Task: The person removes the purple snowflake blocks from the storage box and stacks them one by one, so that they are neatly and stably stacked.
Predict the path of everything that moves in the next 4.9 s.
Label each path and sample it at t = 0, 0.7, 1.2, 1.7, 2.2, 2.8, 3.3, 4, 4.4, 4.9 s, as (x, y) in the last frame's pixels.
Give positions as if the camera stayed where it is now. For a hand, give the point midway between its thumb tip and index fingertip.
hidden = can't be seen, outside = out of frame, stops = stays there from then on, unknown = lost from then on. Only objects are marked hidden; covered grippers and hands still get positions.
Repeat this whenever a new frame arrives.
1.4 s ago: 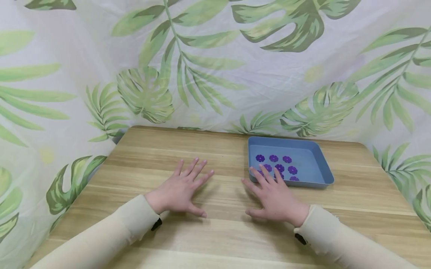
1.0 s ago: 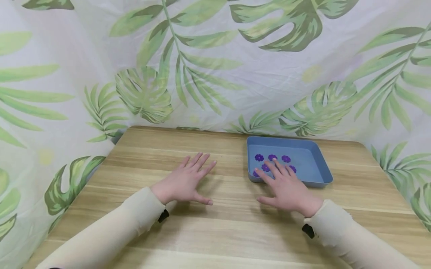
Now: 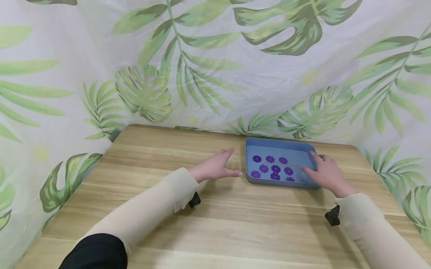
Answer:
blue plastic tray: (284, 163) (285, 163) (274, 169) (262, 178) (245, 182) (239, 182) stops
purple snowflake block: (255, 174) (255, 174) (245, 182) (230, 193) (212, 197) (206, 197) stops
dark purple snowflake block: (257, 158) (257, 158) (246, 165) (233, 174) (218, 176) (212, 177) stops
purple snowflake block: (264, 169) (264, 168) (253, 176) (239, 185) (223, 189) (217, 189) stops
left hand: (229, 160) (240, 160) (228, 167) (212, 176) (195, 180) (188, 180) stops
right hand: (298, 158) (313, 166) (305, 171) (293, 180) (279, 183) (271, 186) (262, 185) (264, 184) unknown

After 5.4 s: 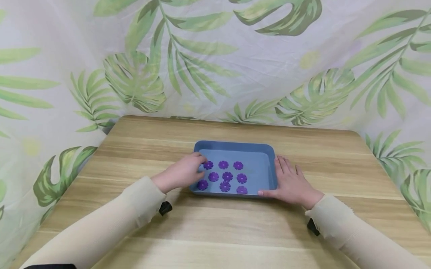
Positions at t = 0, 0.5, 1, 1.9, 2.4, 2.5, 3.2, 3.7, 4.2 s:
purple snowflake block: (203, 185) (204, 185) (204, 184) (205, 172) (189, 153) (187, 151) (177, 153) (163, 156) (154, 164)
left hand: (199, 168) (196, 182) (196, 182) (196, 169) (179, 150) (177, 150) (167, 153) (153, 156) (145, 162)

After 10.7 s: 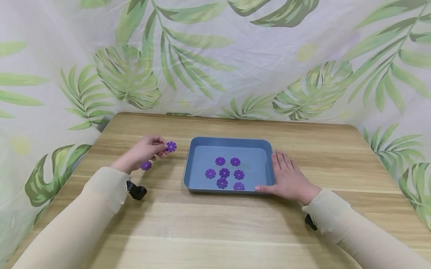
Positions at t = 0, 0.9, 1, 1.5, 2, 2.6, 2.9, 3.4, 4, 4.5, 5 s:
dark purple snowflake block: (170, 146) (151, 151) (149, 152) (144, 162) stops
left hand: (161, 147) (141, 150) (139, 152) (133, 162) (135, 163) (135, 163) (135, 163) (135, 163) (134, 157) (145, 150) (165, 142)

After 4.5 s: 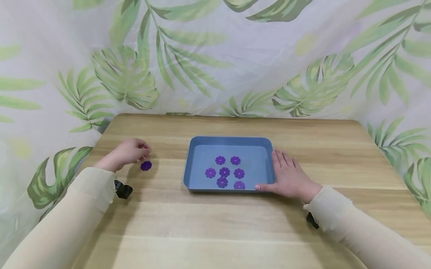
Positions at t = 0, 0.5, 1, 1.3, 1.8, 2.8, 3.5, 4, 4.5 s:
purple snowflake block: (210, 173) (210, 173) (210, 173) (210, 173) (210, 173) (211, 172) (210, 172) (208, 168) (205, 157)
left hand: (144, 151) (165, 142) (195, 152) (203, 163) (204, 170) (202, 172) (200, 170) (199, 164) (196, 154)

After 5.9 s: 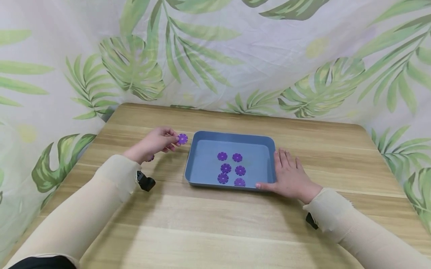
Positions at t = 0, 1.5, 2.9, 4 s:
purple snowflake block: (182, 139) (149, 152) stops
left hand: (171, 139) (139, 150) (138, 154) (147, 157)

